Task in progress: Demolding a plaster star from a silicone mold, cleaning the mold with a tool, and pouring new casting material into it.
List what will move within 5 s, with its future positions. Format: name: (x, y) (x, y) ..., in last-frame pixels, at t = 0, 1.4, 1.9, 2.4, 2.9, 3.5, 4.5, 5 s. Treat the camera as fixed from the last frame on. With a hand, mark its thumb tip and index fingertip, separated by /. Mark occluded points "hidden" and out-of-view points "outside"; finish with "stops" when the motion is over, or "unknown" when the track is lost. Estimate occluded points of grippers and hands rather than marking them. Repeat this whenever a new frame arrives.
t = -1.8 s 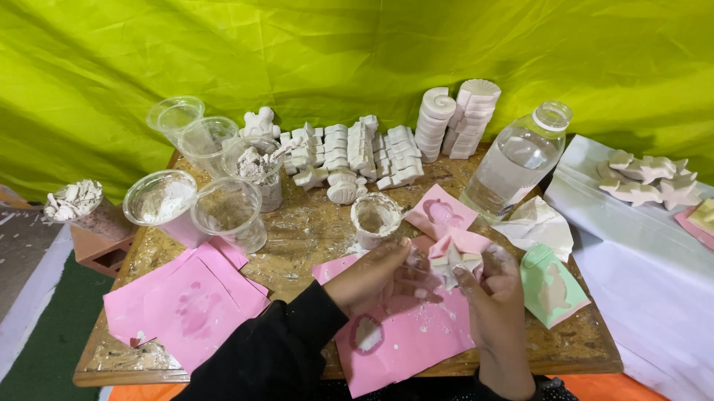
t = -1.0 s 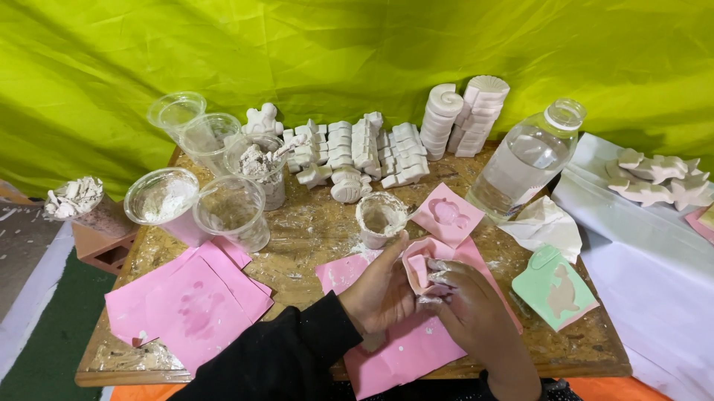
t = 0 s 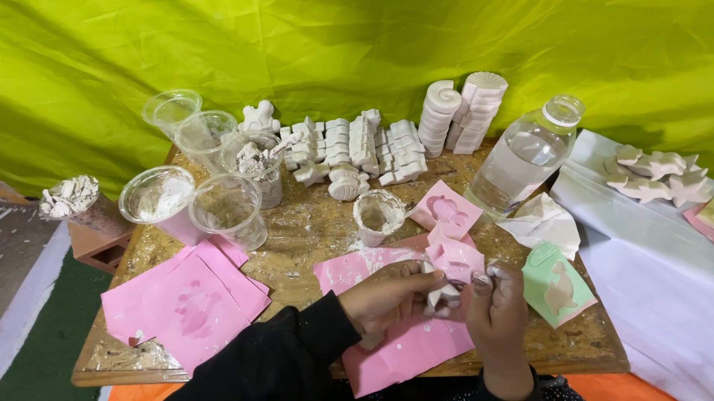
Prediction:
white plaster star: (441, 292) (435, 297) (432, 271) (443, 272) (424, 263) (428, 272) (414, 290) (412, 305)
pink silicone star mold: (455, 257) (488, 267) (443, 261) stops
left hand: (441, 276)/(453, 290) (444, 288)/(449, 292) (439, 276)/(446, 262) (441, 285)/(450, 243) (407, 232)/(442, 248) (411, 236)/(450, 241) (398, 230)/(439, 239) (415, 247)/(447, 279)
right hand: (482, 279)/(488, 271) (514, 262)/(515, 252) (471, 273)/(458, 258) (457, 288)/(462, 272) (430, 308)/(438, 286) (448, 292)/(442, 269) (457, 311)/(430, 284) (431, 297)/(429, 286)

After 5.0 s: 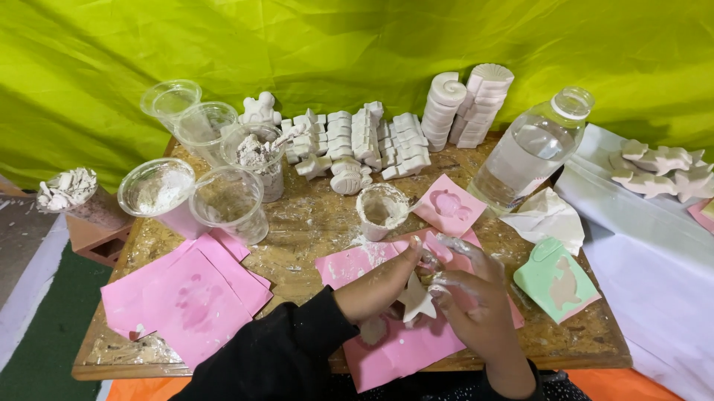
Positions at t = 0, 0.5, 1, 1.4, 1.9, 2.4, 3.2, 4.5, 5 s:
white plaster star: (416, 299) (419, 301) (430, 278) (436, 278) (430, 265) (432, 273) (437, 273) (445, 272) (442, 282)
left hand: (421, 240)/(451, 272) (426, 248)/(452, 273) (417, 240)/(435, 230) (426, 252)/(437, 233) (408, 236)/(429, 230) (425, 260)/(411, 232) (436, 281)/(443, 273) (436, 270)/(449, 236) (436, 270)/(459, 252)
right hand: (435, 290)/(433, 279) (438, 289)/(436, 278) (457, 284)/(456, 257) (459, 272)/(457, 265) (468, 272)/(478, 252) (461, 273)/(454, 258) (450, 278)/(434, 280) (478, 267)/(457, 263) (465, 269)/(464, 294)

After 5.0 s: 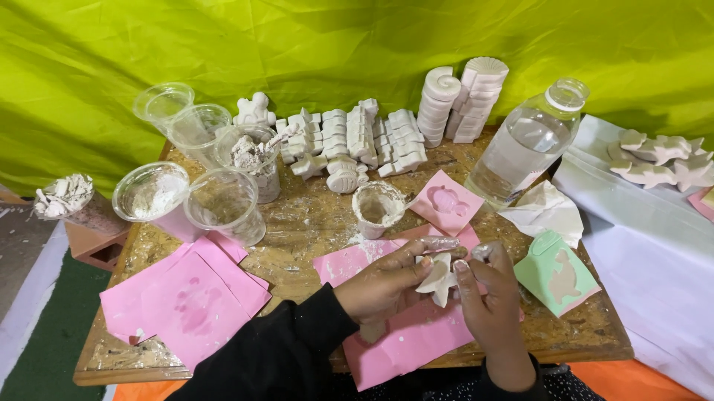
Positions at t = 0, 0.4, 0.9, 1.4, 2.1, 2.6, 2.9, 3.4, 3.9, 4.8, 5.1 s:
white plaster star: (438, 278) (440, 280) (441, 281) (440, 283) (446, 265) (460, 259) (458, 257) (379, 221) (306, 175) hidden hidden
left hand: (432, 266)/(455, 248) (434, 267)/(452, 254) (436, 271)/(462, 248) (435, 269)/(457, 251) (427, 254)/(451, 240) (444, 268)/(449, 268) (438, 262)/(439, 254) (366, 234)/(363, 211) (318, 179)/(310, 169) (279, 182)/(291, 167) (291, 181)/(289, 169)
right hand: (462, 265)/(461, 290) (453, 270)/(455, 272) (461, 260)/(455, 275) (474, 258)/(461, 253) (458, 289)/(461, 271) (492, 262)/(482, 251) (470, 273)/(481, 248) (498, 277)/(495, 252) (497, 274)/(492, 253) (483, 269)/(482, 251) (484, 268)/(482, 251)

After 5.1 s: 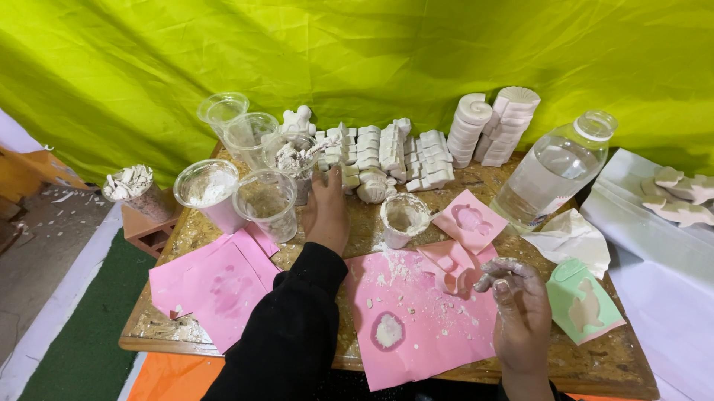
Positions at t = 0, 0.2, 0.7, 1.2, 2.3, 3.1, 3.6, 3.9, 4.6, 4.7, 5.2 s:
pink silicone star mold: (452, 268) (452, 268) (452, 268) (466, 269) (474, 286) (523, 263) (516, 264) (528, 268) stops
small plaster-coated mixing cup: (404, 219) (404, 219) (404, 219) (404, 219) (404, 219) (404, 219) (411, 221) (417, 238) (418, 244) stops
left hand: (324, 188)/(323, 177) (337, 203)/(326, 173) (341, 185)/(339, 172) (429, 282)/(431, 260) (466, 292)/(459, 288) (419, 237)/(388, 189) (418, 245)/(406, 205) (418, 259)/(428, 223) (424, 274)/(426, 219) (425, 276)/(430, 223) (404, 294)/(396, 204)
right hand: (501, 283)/(500, 267) (495, 282)/(496, 266) (456, 284)/(472, 264) (470, 287)/(464, 278) (485, 282)/(493, 279) (521, 275)/(532, 250) (507, 278)/(549, 256) (527, 281)/(553, 257) (466, 305)/(457, 292) (456, 304)/(455, 300) (529, 286)/(543, 262)

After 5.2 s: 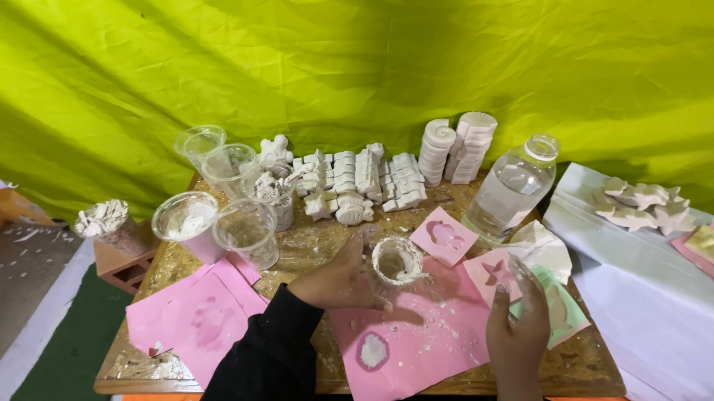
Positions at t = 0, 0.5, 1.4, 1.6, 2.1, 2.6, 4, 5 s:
stained pink paper square: (209, 322) (209, 322) (203, 310) (209, 302) (438, 329) (600, 300) (552, 307) (635, 305)
green silicone mold: (558, 306) (558, 306) (558, 306) (558, 306) (558, 306) (558, 306) hidden (593, 296)
left hand: (384, 308)/(373, 223) (230, 311)/(202, 282) (172, 297)/(171, 294) (158, 314)/(166, 311) (364, 328)/(368, 318) unknown
right hand: (499, 292)/(510, 269) (575, 288)/(578, 276) (509, 294)/(517, 280) (475, 318)/(475, 294) (467, 335)/(441, 324) (622, 332)/(610, 309) (536, 356)/(534, 308) (638, 318)/(609, 316)

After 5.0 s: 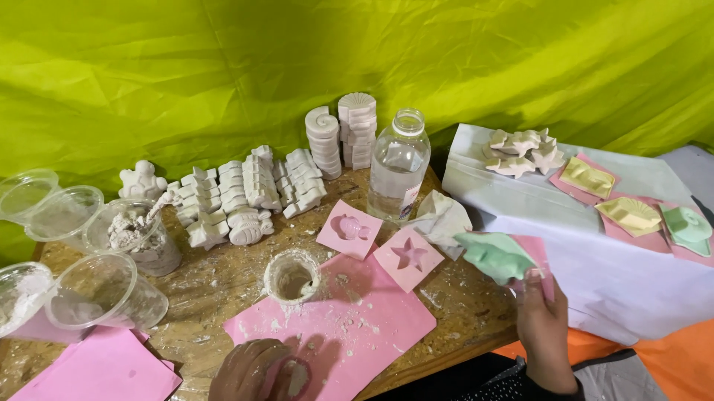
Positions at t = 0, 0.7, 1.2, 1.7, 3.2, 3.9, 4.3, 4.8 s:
small plaster-coated mixing cup: (291, 278) (291, 278) (291, 278) (291, 278) (294, 303) (300, 329) (303, 331) (302, 343)
stained pink paper square: (529, 255) (533, 241) (527, 205) (529, 211) (488, 232) stops
green silicone mold: (494, 256) (530, 222) (528, 192) (528, 195) (493, 214) stops
small plaster-coated stick: hidden hidden hidden hidden (320, 301) (322, 332) (329, 332) (325, 341)
right hand: (534, 265)/(514, 267) (571, 237)/(554, 214) (561, 203)/(549, 187) (565, 197)/(579, 197) (324, 323)/(323, 303) (325, 355)/(325, 348) (333, 355)/(335, 341) (326, 348)/(323, 348)

